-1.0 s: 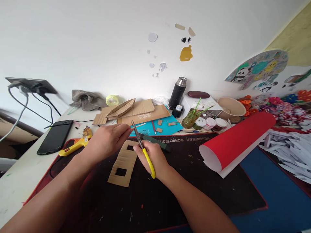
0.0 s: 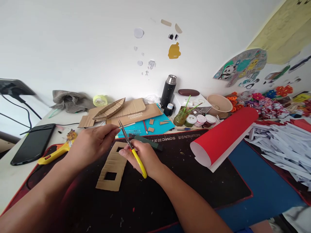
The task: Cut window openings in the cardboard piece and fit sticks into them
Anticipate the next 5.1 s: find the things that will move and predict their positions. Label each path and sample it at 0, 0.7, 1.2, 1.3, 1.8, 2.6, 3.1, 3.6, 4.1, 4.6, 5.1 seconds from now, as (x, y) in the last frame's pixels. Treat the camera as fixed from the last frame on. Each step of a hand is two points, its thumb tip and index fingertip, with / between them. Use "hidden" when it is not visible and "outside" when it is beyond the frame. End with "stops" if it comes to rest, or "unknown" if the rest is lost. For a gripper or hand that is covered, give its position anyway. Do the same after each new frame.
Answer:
right hand: (117, 154)/(125, 153) (123, 150)/(128, 155) (120, 150)/(126, 153) (121, 150)/(126, 153) (120, 150)/(127, 155) (118, 153)/(126, 153) (123, 150)/(127, 155) (119, 152)/(127, 153) (121, 150)/(126, 155) (123, 149)/(127, 155) (120, 151)/(125, 155)

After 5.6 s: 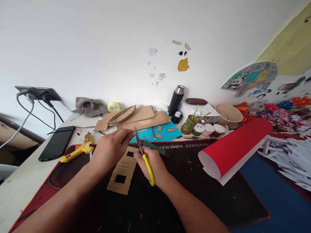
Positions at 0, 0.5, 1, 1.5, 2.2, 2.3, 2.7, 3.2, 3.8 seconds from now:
right hand: (133, 154)/(136, 158) (131, 156)/(135, 158) (133, 154)/(137, 159) (129, 157)/(136, 160) (129, 158)/(136, 160) (130, 157)/(137, 160) (133, 155)/(136, 160) (127, 159)/(136, 160) (132, 155)/(134, 160)

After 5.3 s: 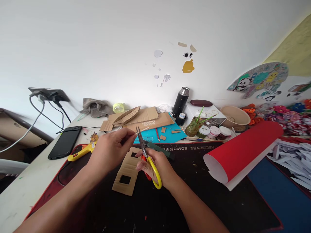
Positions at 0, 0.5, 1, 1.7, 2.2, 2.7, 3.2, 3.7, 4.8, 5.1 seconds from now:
thin wooden stick: (143, 131) (144, 134) (146, 136) stops
left hand: (136, 135)/(135, 139) (137, 138)/(135, 141) (138, 140)/(136, 143) (138, 140)/(137, 143) (139, 140)/(137, 143) (137, 141)/(137, 144) (139, 141)/(137, 144) (138, 140)/(138, 143) (139, 138)/(139, 140) (140, 139)/(140, 143)

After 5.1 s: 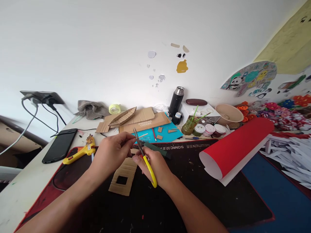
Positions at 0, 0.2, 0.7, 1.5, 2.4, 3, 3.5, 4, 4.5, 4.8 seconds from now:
scissors with yellow and red handles: (144, 157) (144, 157) (146, 158) (145, 157) (146, 157) (146, 158) (146, 157) (143, 155) (160, 170) (158, 171)
thin wooden stick: (142, 136) (142, 136) (143, 136) (142, 135) (142, 135) (143, 136) (142, 135) (138, 134) (134, 131) (141, 140)
left hand: (135, 139)/(136, 143) (137, 138)/(135, 144) (139, 137)/(135, 144) (135, 138)/(135, 142) (133, 140)/(134, 142) (136, 140)/(135, 145) (134, 139)/(135, 140) (128, 135)/(128, 141) (127, 132)/(127, 138) (134, 139)/(133, 145)
right hand: (130, 159)/(135, 159) (131, 159)/(135, 159) (132, 158)/(137, 160) (132, 158)/(135, 158) (132, 157)/(137, 159) (132, 158)/(137, 160) (131, 157)/(137, 160) (130, 156)/(136, 156) (153, 175)/(159, 168) (161, 174)/(161, 164)

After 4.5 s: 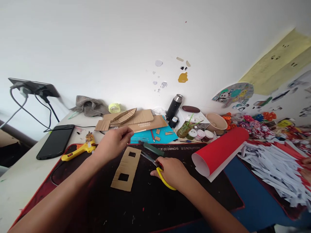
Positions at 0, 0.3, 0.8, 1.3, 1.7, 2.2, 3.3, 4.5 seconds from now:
thin wooden stick: (139, 131) (146, 140) (150, 148) (144, 144) (142, 142) (145, 145) (148, 142) hidden
left hand: (134, 132)/(132, 138) (140, 140)/(138, 145) (145, 146)/(143, 152) (143, 144)/(142, 148) (141, 143)/(139, 146) (142, 146)/(139, 150) (145, 144)/(145, 147) (142, 143)/(138, 144)
right hand: (152, 173)/(157, 167) (159, 172)/(159, 163) (151, 150)/(150, 148) (147, 144)/(145, 146) (144, 142)/(142, 145) (146, 146)/(145, 148) (148, 142)/(146, 145) (147, 151)/(145, 150)

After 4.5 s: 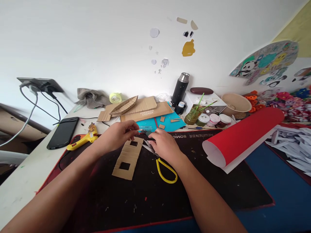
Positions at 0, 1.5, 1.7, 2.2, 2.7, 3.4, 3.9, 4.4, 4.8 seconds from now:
cardboard strip with two window openings: (128, 159) (128, 162) (126, 158) (128, 121) (134, 120) (138, 118) (135, 119) stops
left hand: (140, 131)/(137, 133) (133, 144)/(133, 140) (128, 141)/(125, 136) (123, 111)/(117, 106) (127, 112)/(122, 107) (137, 115)/(135, 110) (146, 126)/(144, 121) (153, 133)/(149, 124) (150, 131)/(146, 123)
right hand: (149, 140)/(148, 139) (147, 132)/(149, 135) (145, 134)/(147, 137) (145, 133)/(147, 136) (147, 130)/(149, 133) (152, 127)/(154, 130) (148, 129)/(150, 132) (148, 129)/(150, 133) (149, 127)/(151, 130)

